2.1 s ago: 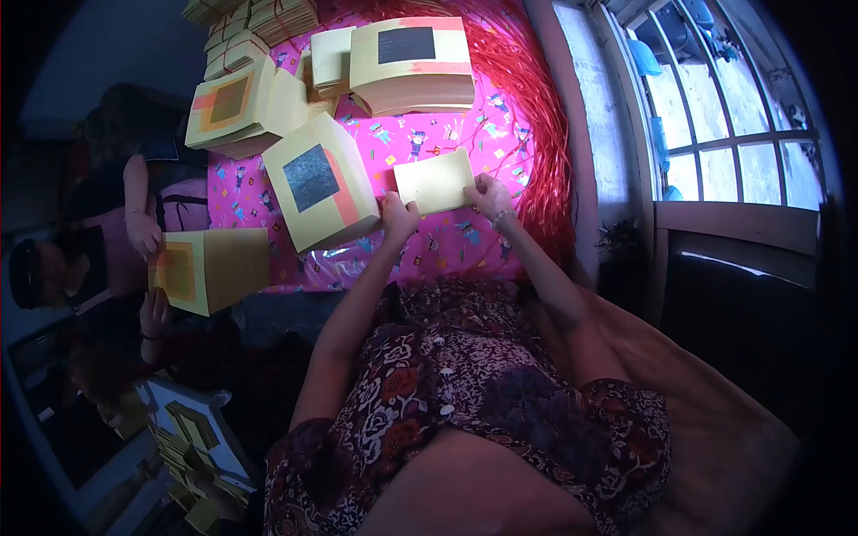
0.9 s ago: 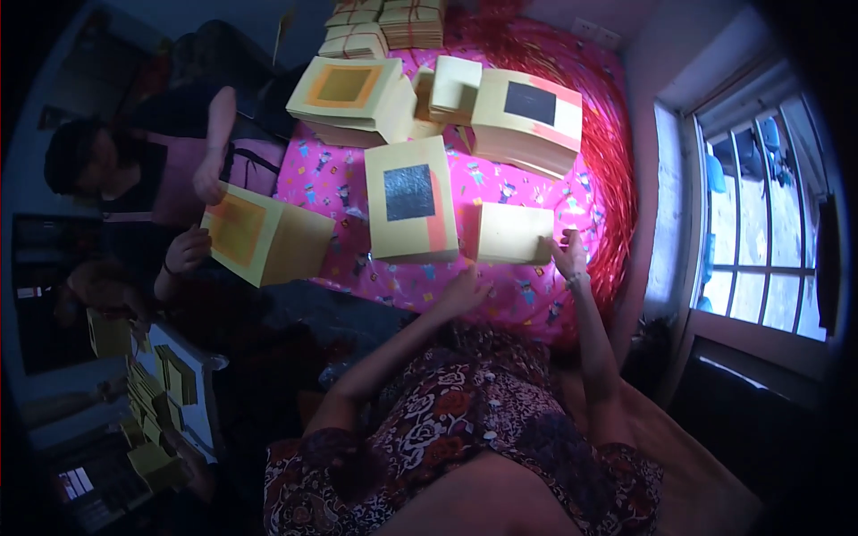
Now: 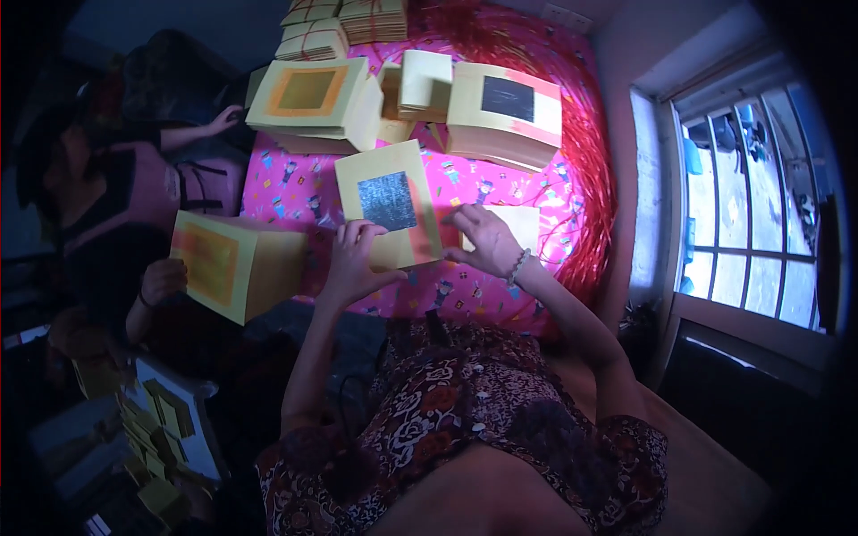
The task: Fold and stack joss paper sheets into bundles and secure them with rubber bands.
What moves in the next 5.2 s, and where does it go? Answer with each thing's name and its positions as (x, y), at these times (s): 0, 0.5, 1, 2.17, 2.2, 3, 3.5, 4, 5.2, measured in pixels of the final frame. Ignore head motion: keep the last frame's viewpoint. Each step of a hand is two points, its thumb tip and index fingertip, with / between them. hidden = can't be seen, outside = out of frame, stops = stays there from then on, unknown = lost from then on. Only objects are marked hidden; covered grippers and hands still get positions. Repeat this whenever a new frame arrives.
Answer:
yellow joss paper sheets with silver foil: (386, 204) (386, 204) (398, 201) (400, 201) (400, 201) (397, 193) (390, 176) stops
left hand: (403, 275)/(384, 231) (400, 277)/(390, 241) (403, 264)/(395, 233) (402, 257)/(392, 238) (402, 257)/(392, 238) (371, 228)/(368, 215) (368, 205)/(359, 195) (369, 198)/(351, 185) (377, 196)/(369, 192)
right hand: (449, 251)/(451, 222) (435, 270)/(431, 240) (440, 252)/(444, 238) (435, 246)/(442, 235) (435, 245)/(442, 234) (436, 236)/(442, 222) (425, 193)/(439, 187) (424, 182)/(444, 189) (425, 180)/(440, 172)

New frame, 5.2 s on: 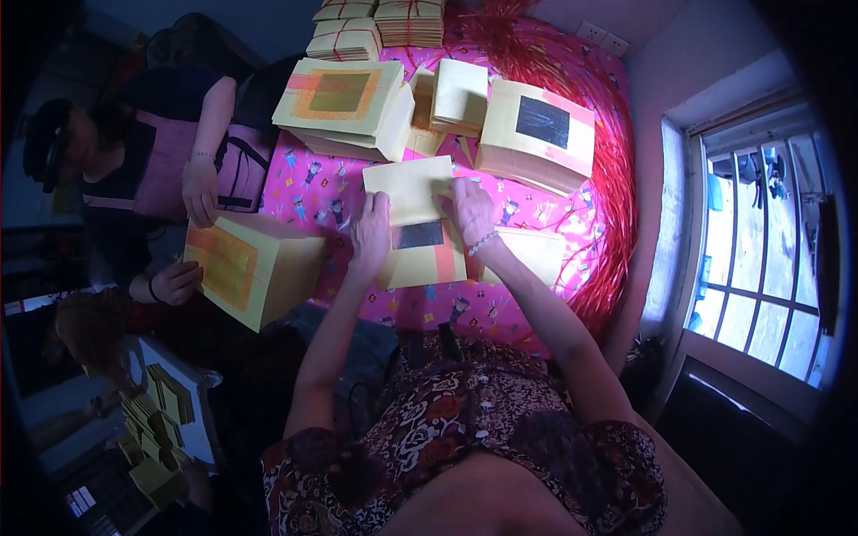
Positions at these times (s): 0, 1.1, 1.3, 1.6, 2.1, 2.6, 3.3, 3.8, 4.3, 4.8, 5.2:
yellow joss paper sheets with silver foil: (409, 192) (410, 190) (411, 191) (405, 189) (406, 189) (406, 177) (416, 197) (415, 207) (415, 208) (409, 210) (409, 213)
left hand: (390, 208)/(382, 203) (408, 217)/(393, 206) (401, 219)/(391, 208) (398, 219)/(390, 211) (382, 213)/(370, 213) (379, 194)/(364, 205) (389, 221)/(366, 215) (389, 234)/(369, 224) stops
right hand: (441, 196)/(457, 190) (442, 219)/(450, 215) (444, 217)/(451, 214) (429, 220)/(434, 207) (420, 222)/(424, 201) (424, 211)/(426, 205) (476, 80)/(460, 68) (438, 53)/(438, 41) (531, 84)/(534, 79) (559, 110)/(566, 109) (462, 94)/(434, 83)

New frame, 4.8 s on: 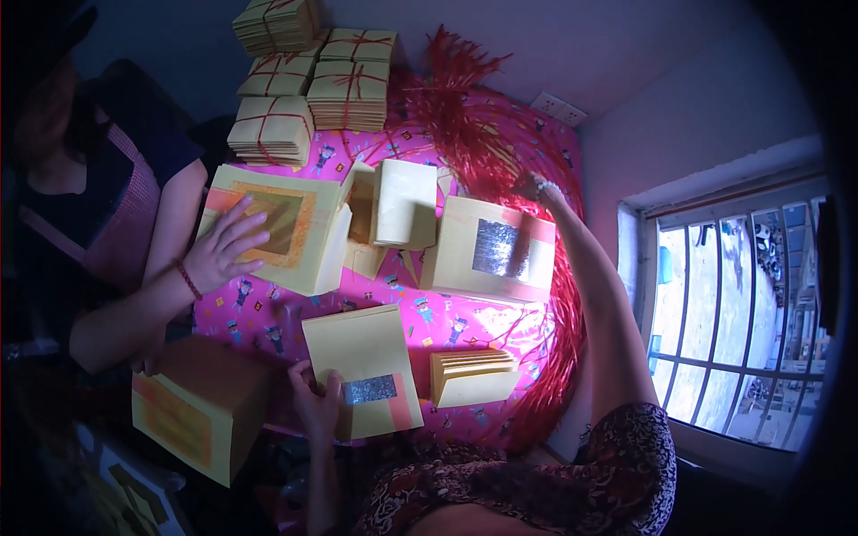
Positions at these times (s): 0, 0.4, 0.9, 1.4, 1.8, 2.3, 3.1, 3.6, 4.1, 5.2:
yellow joss paper sheets with silver foil: (354, 343) (353, 339) (338, 340) (325, 341) (325, 341) (333, 354) (337, 424) (334, 426) (361, 417) (539, 472)
thick stack of folded yellow joss paper: (405, 204) (405, 204) (405, 204) (405, 204) (409, 196) (415, 196) (301, 227) (294, 242) (298, 239) (301, 236)
left hand: (335, 374)/(313, 363) (332, 377)/(310, 367) (338, 376)/(314, 365) (340, 376)/(315, 365) (341, 376)/(316, 364) (342, 373)/(319, 361) (342, 357)/(317, 344) (338, 359)/(314, 347) (335, 356)/(308, 345) (450, 395)/(438, 388)
right hand: (507, 194)/(514, 190) (404, 192)/(372, 177) (397, 223)/(379, 211) (386, 218)/(380, 213) (366, 184)/(362, 185) (446, 184)/(408, 162) (344, 167)/(332, 148) (303, 200)/(319, 203) (298, 188)/(327, 189) (504, 382)/(503, 374)

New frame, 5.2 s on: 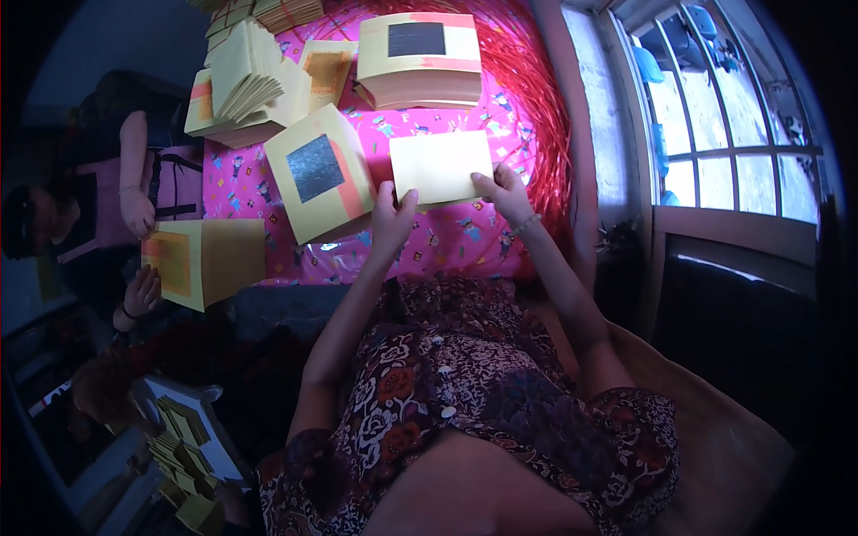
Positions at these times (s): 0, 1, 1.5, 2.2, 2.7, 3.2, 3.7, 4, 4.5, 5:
yellow joss paper sheets with silver foil: (315, 170) (315, 170) (315, 170) (315, 170) (318, 168) (319, 168) (316, 167) (317, 166) (308, 148) (312, 150)
left hand: (413, 190)/(403, 188) (412, 190)/(391, 190) (421, 192)/(402, 194) (375, 233)/(363, 215) (350, 226)/(338, 207) (347, 222)/(339, 211) (345, 224)/(335, 208) (317, 221)/(308, 201) (291, 180)/(286, 177) (296, 179)/(278, 166)
right hand: (474, 173)/(476, 169) (453, 182)/(470, 175) (464, 176)/(479, 171) (420, 175)/(420, 159) (381, 210)/(378, 195) (374, 203)/(383, 195) (369, 200)/(376, 191) (365, 184)/(371, 179) (344, 157)/(354, 142) (347, 151)/(367, 151)

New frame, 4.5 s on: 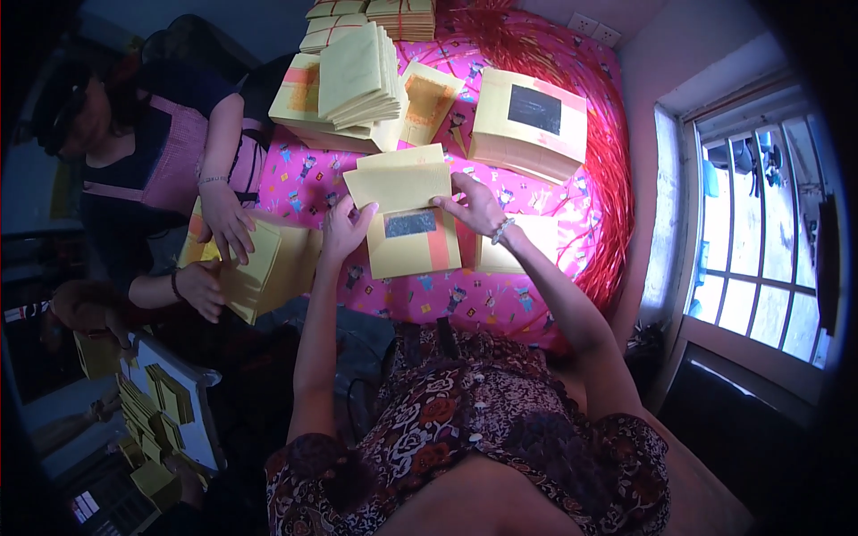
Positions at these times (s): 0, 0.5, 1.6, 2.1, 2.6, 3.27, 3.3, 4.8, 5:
yellow joss paper sheets with silver foil: (399, 181) (401, 183) (402, 185) (402, 187) (403, 186) (399, 180) (401, 180) (509, 215) (516, 229)
left hand: (372, 206)/(365, 200) (375, 206)/(359, 186) (375, 209)/(354, 181) (375, 209)/(360, 192) (395, 217)/(382, 200) (406, 211)/(378, 199) (405, 211)/(378, 199) (469, 219)/(461, 205) (480, 232)/(466, 220)
right hand: (436, 203)/(445, 189) (436, 195)/(453, 200) (436, 200)/(456, 205) (436, 200)/(456, 203) (436, 196)/(449, 193) (426, 210)/(434, 206) (426, 209)/(434, 204) (532, 222)/(536, 217) (535, 234)/(544, 230)

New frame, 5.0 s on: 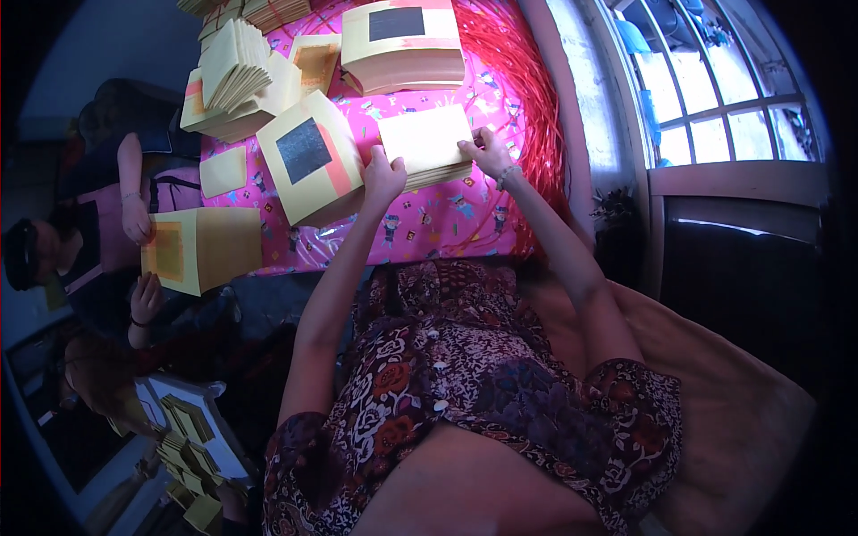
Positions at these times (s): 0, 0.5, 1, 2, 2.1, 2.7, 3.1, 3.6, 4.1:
left hand: (397, 157)/(381, 152) (400, 170)/(380, 162) (403, 172)/(382, 161) (337, 210)/(322, 183) (337, 209)/(323, 183) (335, 204)/(323, 191) (334, 202)/(321, 189) (295, 203)/(287, 183) (281, 169)/(278, 164)
right hand: (456, 142)/(468, 138) (451, 157)/(463, 153) (452, 158)/(469, 143) (367, 196)/(355, 171) (366, 194)/(356, 172) (358, 187)/(366, 177) (355, 185)/(364, 176) (339, 155)/(349, 151) (330, 145)/(344, 131)

